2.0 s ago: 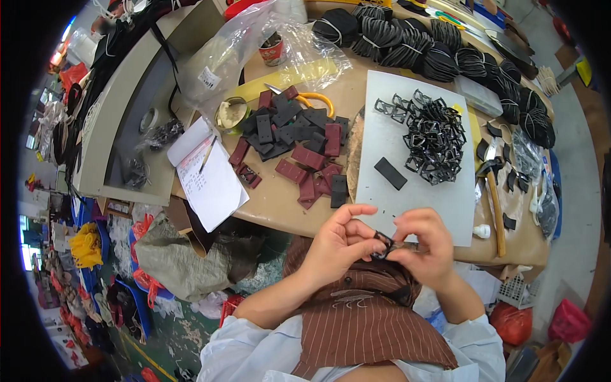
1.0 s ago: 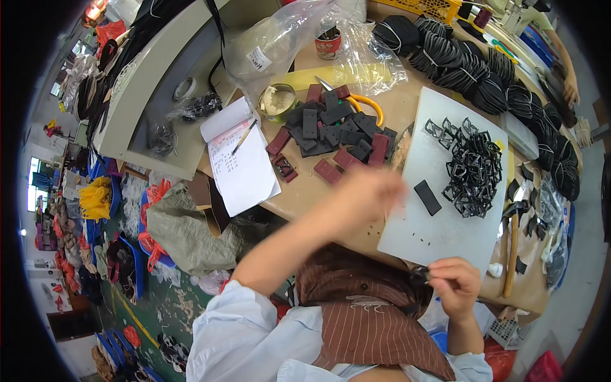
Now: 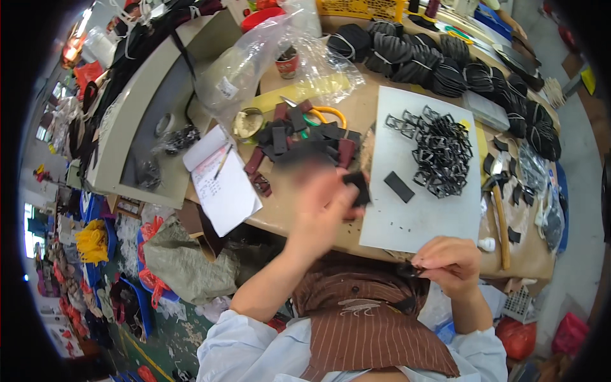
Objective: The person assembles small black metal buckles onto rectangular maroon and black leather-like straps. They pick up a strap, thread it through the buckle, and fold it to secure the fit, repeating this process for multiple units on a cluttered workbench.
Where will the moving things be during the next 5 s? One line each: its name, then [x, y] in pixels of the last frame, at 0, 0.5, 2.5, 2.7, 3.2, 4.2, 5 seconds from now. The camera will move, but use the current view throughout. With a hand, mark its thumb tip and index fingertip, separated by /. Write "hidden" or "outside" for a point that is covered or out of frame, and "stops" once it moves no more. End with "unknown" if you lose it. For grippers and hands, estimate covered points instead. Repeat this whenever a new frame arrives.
black metal buckle: [411, 270] [410, 251] [405, 241] [403, 236] hidden hidden hidden
black rectangular strap: [356, 189] [404, 227] [404, 236] [403, 231] [508, 184] hidden hidden
black metal buckle: hidden hidden hidden hidden hidden [398, 235] [389, 252]
left hand: [344, 186]/[346, 174] [394, 237]/[405, 220] [394, 243]/[395, 232] [394, 234]/[396, 226] [427, 173]/[419, 162] [397, 237]/[389, 209] [373, 232]/[378, 214]
right hand: [415, 270]/[422, 261] [417, 256]/[422, 245] [414, 241]/[413, 227] [408, 243]/[410, 232] [504, 196]/[515, 182] [393, 253]/[405, 242] [400, 258]/[402, 249]

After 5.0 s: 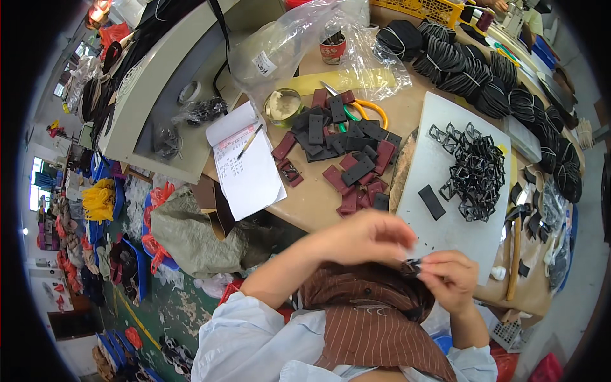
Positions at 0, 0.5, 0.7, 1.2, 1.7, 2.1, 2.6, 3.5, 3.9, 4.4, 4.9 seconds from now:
black metal buckle: [411, 267] [441, 285] [439, 257] [442, 269] [434, 262] [440, 265] [437, 252] [447, 266] hidden hidden hidden
black rectangular strap: [358, 170] [399, 193] [434, 227] [444, 244] [434, 254] [438, 263] [438, 250] [448, 262] [534, 222] hidden hidden
black metal buckle: hidden hidden hidden hidden hidden hidden hidden hidden hidden [445, 237] [428, 253]
left hand: [399, 244]/[408, 226] [391, 190]/[394, 185] [425, 227]/[434, 220] [427, 251]/[437, 236] [425, 256]/[435, 239] [427, 279]/[442, 246] [428, 255]/[431, 231] [437, 268]/[439, 259] [451, 190]/[444, 175] [440, 232]/[442, 224] [427, 246]/[429, 233]
right hand: [421, 275]/[425, 267] [442, 289]/[458, 271] [439, 269]/[452, 259] [446, 276]/[460, 265] [436, 264]/[444, 254] [441, 263]/[449, 246] [443, 263]/[447, 249] [455, 269]/[452, 259] [528, 230]/[540, 218] [449, 252]/[457, 224] [429, 266]/[435, 256]

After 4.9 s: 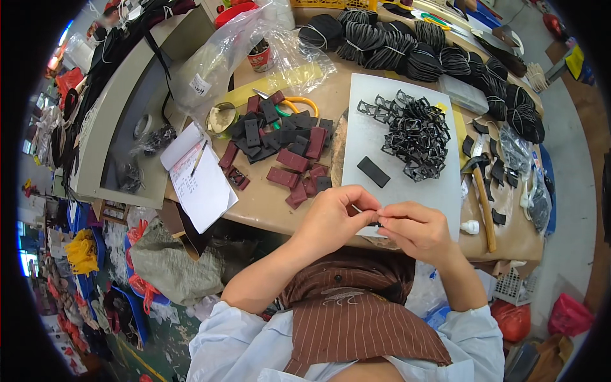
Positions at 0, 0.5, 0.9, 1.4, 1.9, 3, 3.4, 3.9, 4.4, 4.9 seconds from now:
black metal buckle: [378, 221] [381, 240] [377, 248] [415, 212] [396, 239] [396, 228] [388, 214] [390, 210] [388, 232] hidden
black rectangular strap: hidden hidden hidden hidden [382, 189] [393, 226] [387, 209] [389, 207] [390, 225] [453, 183]
left hand: [376, 214]/[375, 202] [375, 241]/[376, 191] [372, 240]/[378, 206] [310, 135]/[317, 118] [368, 184]/[380, 175] [387, 240]/[396, 212] [381, 216]/[372, 196] [379, 216]/[379, 201] [379, 232]/[380, 221] [417, 184]/[422, 164]
right hand: [382, 233]/[383, 220] [387, 248]/[374, 228] [380, 258]/[374, 238] [423, 219]/[423, 206] [405, 249]/[414, 233] [396, 233]/[402, 208] [394, 222]/[396, 201] [398, 217]/[398, 208] [398, 234]/[401, 221] [460, 193]/[463, 185]

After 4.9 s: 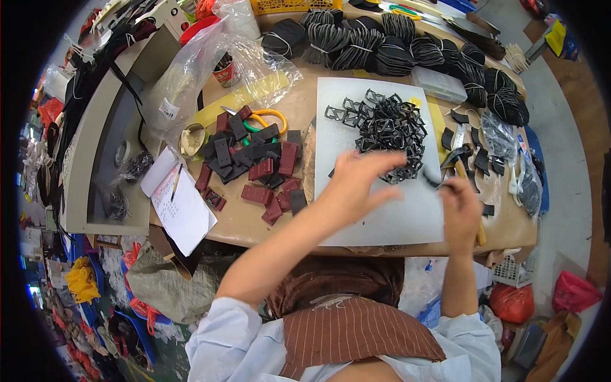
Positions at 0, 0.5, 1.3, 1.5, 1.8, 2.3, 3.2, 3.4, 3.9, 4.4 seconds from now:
black metal buckle: hidden hidden [359, 223] [357, 228] [357, 226] [356, 262] [374, 242] [377, 242] [368, 247] [378, 229]
black rectangular strap: hidden hidden hidden hidden hidden hidden [223, 140] [223, 140] [361, 217] [371, 224]
left hand: [394, 188]/[398, 167] [374, 157]/[382, 146] [358, 222]/[358, 219] [357, 227]/[356, 224] [360, 227]/[358, 218] [351, 258]/[349, 210] [231, 153]/[208, 142] [232, 152]/[213, 139] [355, 224]/[365, 202] [359, 240]/[368, 207]
right hand: [442, 192]/[445, 183] [432, 180]/[438, 161] [372, 234]/[368, 211] [366, 241]/[366, 222] [366, 240]/[368, 230] [365, 268]/[351, 248] [383, 253]/[387, 231] [385, 250]/[389, 230] [376, 251]/[383, 238] [379, 242]/[384, 227]

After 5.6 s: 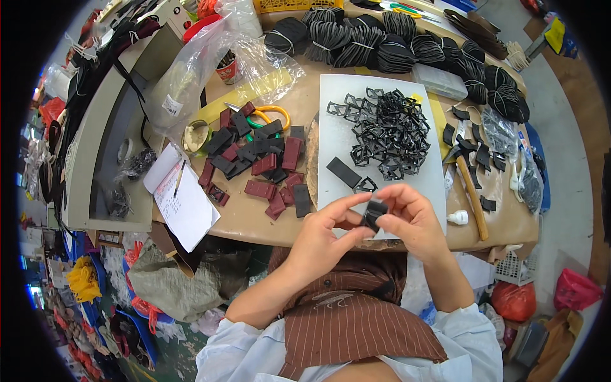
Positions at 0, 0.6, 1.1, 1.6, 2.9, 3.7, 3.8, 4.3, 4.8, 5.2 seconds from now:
black metal buckle: [376, 216] [365, 218] [370, 218] [361, 227] hidden hidden hidden hidden hidden hidden
black rectangular strap: [373, 214] [360, 214] [368, 215] [359, 222] [451, 191] stops
black metal buckle: [366, 186] [366, 186] [366, 186] [366, 186] [370, 238] [369, 223] [364, 229] [350, 272] [379, 236] [385, 246]
left hand: [365, 232]/[364, 202] [360, 220]/[357, 200] [359, 221]/[358, 208] [350, 223]/[351, 208] [370, 235]/[378, 235] [358, 226]/[360, 219] [356, 231]/[357, 225] [349, 266]/[353, 262] [270, 150]/[278, 140] [305, 165]/[307, 153]
right hand: [379, 223]/[375, 202] [381, 219]/[376, 213] [380, 224]/[376, 212] [368, 232]/[371, 221] [376, 246]/[370, 227] [364, 241]/[371, 234] [361, 245]/[369, 238] [363, 280]/[350, 265] [388, 243]/[392, 226] [390, 248]/[400, 233]

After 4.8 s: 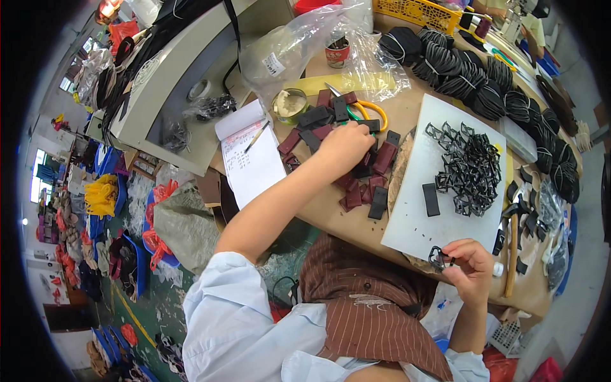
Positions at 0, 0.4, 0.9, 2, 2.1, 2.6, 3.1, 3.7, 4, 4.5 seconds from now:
black metal buckle: [440, 259] [449, 268] [447, 253] [448, 253] [446, 245] [446, 243] [432, 265] hidden hidden hidden
black rectangular strap: hidden [405, 168] [442, 229] [440, 251] [441, 243] [442, 240] [428, 262] [516, 226] hidden hidden
black metal buckle: hidden hidden hidden hidden hidden hidden hidden hidden [457, 225] [420, 262]
left hand: [361, 144]/[370, 138] [401, 171]/[405, 161] [431, 237]/[444, 224] [428, 264]/[442, 232] [429, 257]/[438, 219] [432, 246]/[435, 228] [415, 265]/[421, 254] [455, 211]/[452, 191] [453, 225]/[453, 215] [420, 259]/[423, 255]
right hand: [444, 268]/[453, 254] [449, 272]/[464, 261] [445, 261]/[456, 253] [443, 254]/[450, 236] [440, 251]/[445, 230] [450, 250]/[454, 236] [429, 271]/[436, 262] [511, 237]/[519, 231] [469, 245]/[485, 222] [425, 278]/[431, 262]

